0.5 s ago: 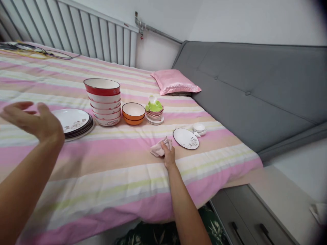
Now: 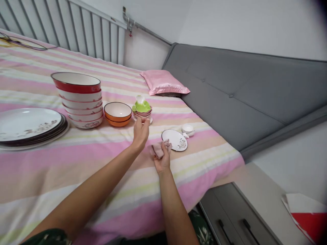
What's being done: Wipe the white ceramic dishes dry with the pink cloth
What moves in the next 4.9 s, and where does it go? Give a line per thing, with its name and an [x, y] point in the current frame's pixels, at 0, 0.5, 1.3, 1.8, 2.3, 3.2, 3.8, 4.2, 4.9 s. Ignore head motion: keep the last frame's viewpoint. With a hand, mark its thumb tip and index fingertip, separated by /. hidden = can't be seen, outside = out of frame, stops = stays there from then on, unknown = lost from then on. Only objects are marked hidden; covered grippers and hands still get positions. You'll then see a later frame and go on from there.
small white floral plate: [175, 140] [173, 139] [149, 154] [149, 151] [151, 150] [153, 150] [156, 145] [156, 139] [151, 152]
pink cloth: [159, 150] [185, 147] [169, 157] [177, 140] [157, 151] [167, 141] [149, 150] [151, 159] [157, 162]
left hand: [150, 121]/[149, 124] [141, 128]/[141, 131] [145, 131]/[145, 134] [148, 130]/[148, 135] [147, 131]/[149, 136] [148, 131]/[150, 136] [148, 132]/[149, 136] [151, 133]/[151, 136] [154, 136]/[153, 136]
right hand: [162, 142]/[165, 140] [186, 142]/[189, 142] [165, 153]/[166, 150] [177, 136]/[184, 132] [159, 157]/[158, 146] [165, 147]/[169, 146] [148, 163]/[151, 158] [157, 157]/[160, 149] [173, 148]/[176, 141]

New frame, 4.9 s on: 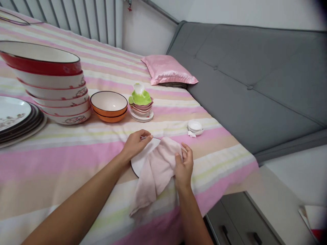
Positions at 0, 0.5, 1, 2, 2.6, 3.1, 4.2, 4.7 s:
pink cloth: [156, 170] [160, 168] [161, 169] [165, 157] [169, 159] [170, 155] [163, 160] [162, 157]
left hand: [154, 138]/[152, 137] [166, 153]/[166, 148] [163, 162]/[162, 162] [165, 150]/[171, 143] [166, 145]/[171, 144] [167, 144]/[164, 151] [157, 146]/[154, 139] [158, 140]/[158, 133]
right hand: [177, 153]/[182, 144] [180, 152]/[188, 142] [185, 151]/[193, 144] [182, 150]/[165, 152] [189, 154]/[194, 142] [187, 156]/[191, 143] [173, 153]/[177, 148] [165, 160]/[170, 150]

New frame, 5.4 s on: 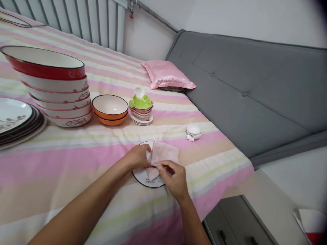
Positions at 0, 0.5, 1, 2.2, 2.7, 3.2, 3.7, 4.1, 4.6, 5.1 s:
small white floral plate: [144, 174] [144, 174] [142, 162] [139, 165] [151, 156] [148, 162] [150, 164] [157, 160] [140, 167] [145, 165]
pink cloth: [163, 157] [163, 158] [158, 157] [160, 155] [143, 160] [160, 173] [181, 155] [152, 154] [153, 153] [155, 153]
left hand: [148, 165]/[151, 154] [147, 160]/[149, 152] [137, 138]/[133, 145] [141, 141]/[138, 150] [142, 137]/[137, 151] stops
right hand: [160, 166]/[157, 165] [154, 174]/[151, 169] [147, 166]/[159, 148] [152, 153]/[145, 145] [143, 165]/[133, 168] [163, 173]/[158, 182] [186, 146]/[182, 142] [143, 169]/[135, 157] [148, 161]/[140, 146] [160, 159]/[156, 150]

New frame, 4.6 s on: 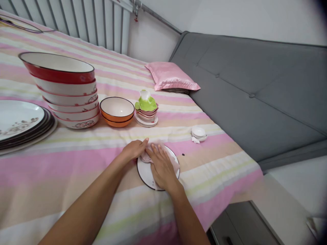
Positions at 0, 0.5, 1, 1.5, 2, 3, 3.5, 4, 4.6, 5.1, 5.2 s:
small white floral plate: [150, 170] [154, 168] [157, 163] [160, 162] [156, 166] [151, 169] [162, 160] [157, 162] [158, 167] stops
pink cloth: [159, 155] [161, 155] [163, 179] [147, 181] [169, 164] [161, 153] [147, 164] [164, 184] [190, 152] [166, 150] [167, 150]
right hand: [154, 163]/[147, 148] [167, 162]/[162, 152] [167, 179]/[165, 186] [146, 182]/[136, 164] [177, 157]/[174, 145] [155, 158]/[151, 147] [147, 171]/[136, 167] [166, 185]/[161, 192] [196, 147]/[191, 137] [170, 161]/[162, 150] [172, 163]/[163, 152]

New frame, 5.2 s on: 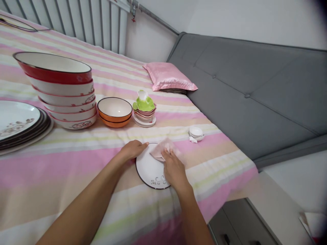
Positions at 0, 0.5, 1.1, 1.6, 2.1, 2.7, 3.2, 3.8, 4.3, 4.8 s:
small white floral plate: [155, 166] [154, 165] [156, 162] [160, 157] [158, 168] [165, 143] [167, 146] [169, 149] [158, 163] [150, 167]
pink cloth: [165, 150] [170, 165] [150, 177] [154, 182] [191, 159] [208, 154] [161, 148] [179, 155] [184, 161] [182, 154]
left hand: [150, 143]/[143, 155] [150, 145]/[142, 154] [149, 146]/[143, 154] [147, 151]/[143, 154] [156, 154]/[153, 155] [158, 138]/[162, 139] [160, 151]/[162, 153] [163, 149]/[168, 148] [145, 158]/[159, 155] [125, 170]/[144, 148]
right hand: [169, 163]/[161, 152] [170, 179]/[166, 176] [152, 195]/[149, 188] [161, 169]/[161, 183] [199, 151]/[194, 151] [217, 149]/[209, 146] [160, 156]/[160, 141] [187, 146]/[179, 146] [193, 148]/[190, 151] [192, 145]/[184, 144]

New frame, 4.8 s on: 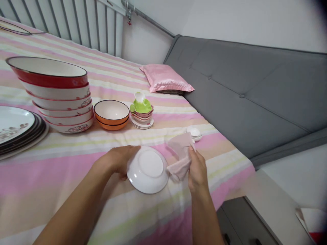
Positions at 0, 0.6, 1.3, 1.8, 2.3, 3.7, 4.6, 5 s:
small white floral plate: [148, 169] [144, 172] [153, 165] [146, 163] hidden hidden [160, 147] [170, 157]
pink cloth: [180, 156] [150, 153] [139, 163] [147, 180] [170, 182] [183, 140] [186, 138] [187, 143]
left hand: [123, 174]/[142, 151] [126, 148]/[130, 143] [134, 144]/[136, 142] [137, 147]/[138, 154] unknown
right hand: [189, 146]/[182, 146] [150, 157]/[146, 149] [128, 178]/[117, 178] [146, 196]/[135, 205] [171, 172]/[170, 182] [174, 152]/[167, 141] [171, 151]/[162, 142] [193, 144]/[183, 136]

